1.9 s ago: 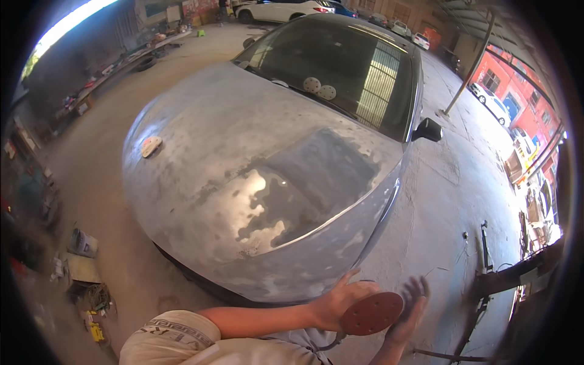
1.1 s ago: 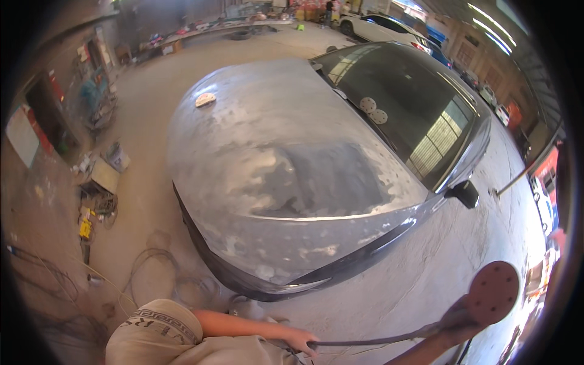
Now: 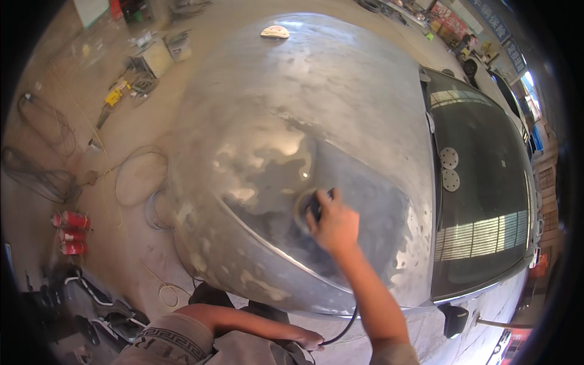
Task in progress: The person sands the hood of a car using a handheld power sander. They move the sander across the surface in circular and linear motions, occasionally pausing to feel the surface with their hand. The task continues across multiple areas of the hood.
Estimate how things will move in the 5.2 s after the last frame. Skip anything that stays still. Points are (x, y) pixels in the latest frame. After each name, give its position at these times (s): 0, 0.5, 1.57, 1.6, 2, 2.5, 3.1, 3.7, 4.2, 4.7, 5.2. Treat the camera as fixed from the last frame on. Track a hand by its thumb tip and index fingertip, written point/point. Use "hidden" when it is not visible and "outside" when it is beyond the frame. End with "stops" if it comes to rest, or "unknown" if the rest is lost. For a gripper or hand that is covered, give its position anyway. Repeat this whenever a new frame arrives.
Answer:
handheld orbital sander: (314, 209) (315, 202) (334, 163) (338, 159) (314, 210) (315, 201) (324, 208) (321, 207) (326, 180) (342, 153) (341, 154)
black air hose: (345, 329) (353, 332) (328, 304) (328, 307) (326, 296) (317, 291) (319, 299) (316, 297) (316, 296) (327, 295) (335, 289)
left hand: (325, 351)/(316, 347) (340, 361)/(348, 347) (350, 156)/(346, 157) (355, 143)/(349, 146) (331, 211)/(334, 208) (331, 200)/(334, 197) (339, 204)/(342, 203) (336, 207)/(338, 205) (340, 171)/(336, 170) (357, 139)/(351, 141) (360, 138)/(355, 141)
right hand: (311, 214)/(318, 200) (312, 205)/(321, 194) (325, 174)/(333, 169) (329, 163)/(338, 158) (311, 226)/(318, 215) (317, 210)/(321, 206) (323, 225)/(330, 214) (320, 217)/(332, 204) (326, 185)/(337, 175) (337, 159)/(350, 153) (340, 156)/(353, 146)

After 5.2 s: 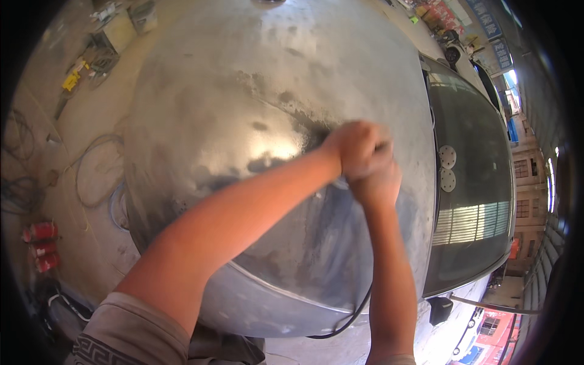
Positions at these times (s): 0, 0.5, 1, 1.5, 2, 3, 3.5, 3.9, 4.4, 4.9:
handheld orbital sander: (356, 162) (344, 202) (322, 249) (336, 235) (344, 168) (335, 164) (322, 201) (309, 225) (326, 177) (344, 150)
black air hose: (350, 321) (350, 321) (333, 335) (333, 337) (340, 329) (342, 320) (331, 323) (318, 338) (328, 331) (338, 330)
left hand: (386, 148)/(377, 149) (370, 200)/(366, 197) (356, 253)/(351, 249) (368, 239)/(360, 235) (372, 154)/(362, 153) (362, 144)/(353, 146) (346, 196)/(342, 194) (336, 235)/(338, 227) (351, 160)/(342, 162) (371, 138)/(360, 141)
right hand: (351, 162)/(369, 150) (337, 209)/(353, 195) (319, 257)/(338, 239) (333, 239)/(351, 221) (340, 173)/(354, 162) (327, 168)/(344, 156) (316, 209)/(329, 196) (306, 233)/(320, 220) (320, 182)/(332, 173) (334, 154)/(352, 138)

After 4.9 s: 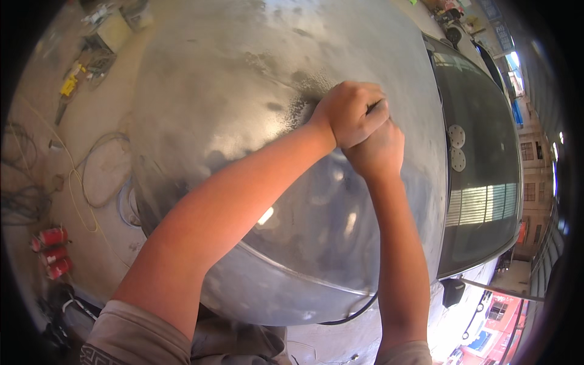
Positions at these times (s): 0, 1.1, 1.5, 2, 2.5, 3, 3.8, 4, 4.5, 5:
handheld orbital sander: (356, 128) (354, 172) (341, 206) (335, 228) (335, 249) (307, 229) (325, 176) (294, 237) (311, 207) (300, 228)
black air hose: (359, 313) (366, 303) (343, 321) (354, 312) (380, 294) (359, 276) (311, 327) (315, 327) (326, 327) (320, 327)
left hand: (384, 115)/(372, 118) (383, 158)/(373, 159) (368, 208)/(367, 202) (363, 226)/(356, 224) (360, 230)/(358, 229) (333, 196)/(326, 199) (356, 159)/(356, 161) (328, 230)/(325, 226) (343, 196)/(335, 195) (333, 214)/(328, 210)
right hand: (345, 133)/(362, 116) (346, 177)/(363, 158) (333, 208)/(351, 189) (331, 235)/(336, 230) (328, 244)/(330, 247) (304, 221)/(306, 219) (321, 176)/(329, 175) (292, 232)/(301, 229) (311, 205)/(318, 203) (302, 222)/(307, 217)

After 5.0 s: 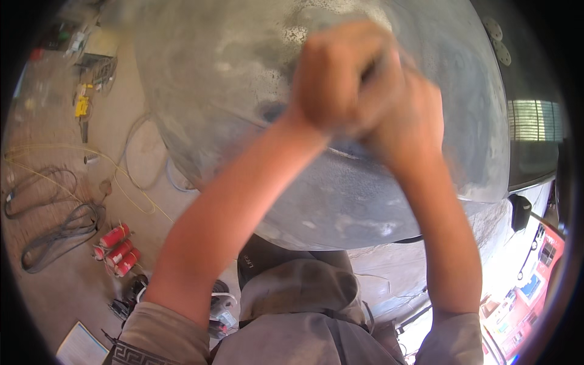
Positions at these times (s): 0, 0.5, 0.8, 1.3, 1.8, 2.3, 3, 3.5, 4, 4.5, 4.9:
handheld orbital sander: (360, 96) (359, 116) (351, 10) (350, 27) (358, 14) (362, 12) (367, 51) (354, 16) (357, 3) (353, 0) (376, 44)
black air hose: (409, 241) (404, 234) (415, 231) (401, 231) (400, 226) (398, 226) (434, 172) (446, 152) (454, 136) (430, 181) (402, 223)
left hand: (397, 56)/(388, 60) (396, 75)/(386, 76) outside outside/(372, 4) outside outside (390, 11)/(398, 26) outside outside outside outside/(416, 12)
right hand: (361, 93)/(366, 87) (363, 105)/(372, 101) (350, 8)/(360, 2) (354, 32)/(362, 26) (358, 23)/(366, 13) (361, 16)/(370, 8) (364, 53)/(363, 57) (352, 11)/(355, 20) outside/(367, 2) outside (375, 41)/(390, 25)

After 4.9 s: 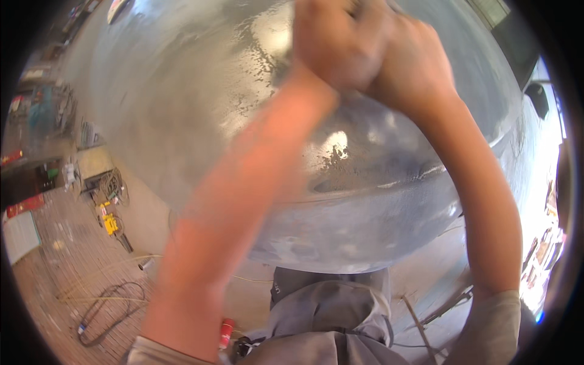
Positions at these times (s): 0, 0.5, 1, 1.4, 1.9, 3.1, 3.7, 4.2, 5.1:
handheld orbital sander: (360, 59) (359, 111) (351, 130) (363, 152) (355, 99) (280, 47) (295, 54) (312, 66) (312, 93)
black air hose: (459, 215) (444, 220) (445, 226) (454, 231) (472, 213) (469, 204) (468, 209) (455, 215) (418, 233)
left hand: outside/(377, 1) (379, 67)/(370, 70) (363, 90)/(361, 92) (363, 107)/(357, 108) (360, 45)/(356, 49) (280, 8)/(279, 21) (291, 6)/(291, 16) (313, 18)/(319, 26) (311, 39)/(318, 44)
right hand: (355, 53)/(357, 27) (358, 105)/(361, 88) (344, 112)/(345, 101) (354, 131)/(354, 125) (348, 84)/(345, 76) (295, 55)/(292, 48) (301, 51)/(304, 47) (316, 64)/(319, 60) (307, 78)/(312, 73)

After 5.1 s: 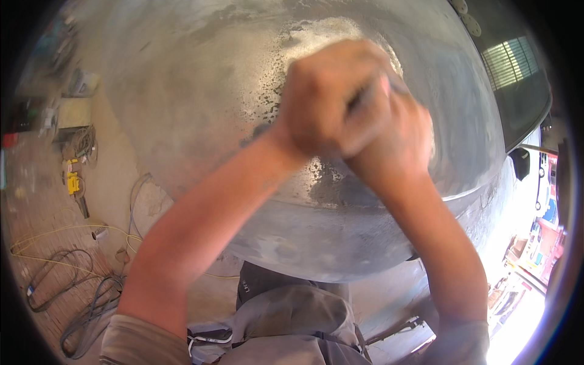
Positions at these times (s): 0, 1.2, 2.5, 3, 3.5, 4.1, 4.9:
handheld orbital sander: (356, 114) (355, 112) (343, 86) (333, 125) (322, 70) (306, 75) (267, 67)
black air hose: (413, 258) (413, 250) (414, 254) (403, 259) (405, 265) (397, 271) (384, 274)
left hand: (387, 71)/(383, 74) (389, 65)/(404, 69) (371, 29)/(378, 40) (359, 62)/(374, 66) (338, 25)/(345, 38) (329, 42)/(328, 49) (262, 11)/(281, 24)
right hand: (350, 96)/(356, 93) (356, 87)/(365, 73) (348, 78)/(360, 65) (337, 71)/(348, 56) (322, 74)/(331, 63) (310, 77)/(317, 72) (276, 80)/(282, 70)

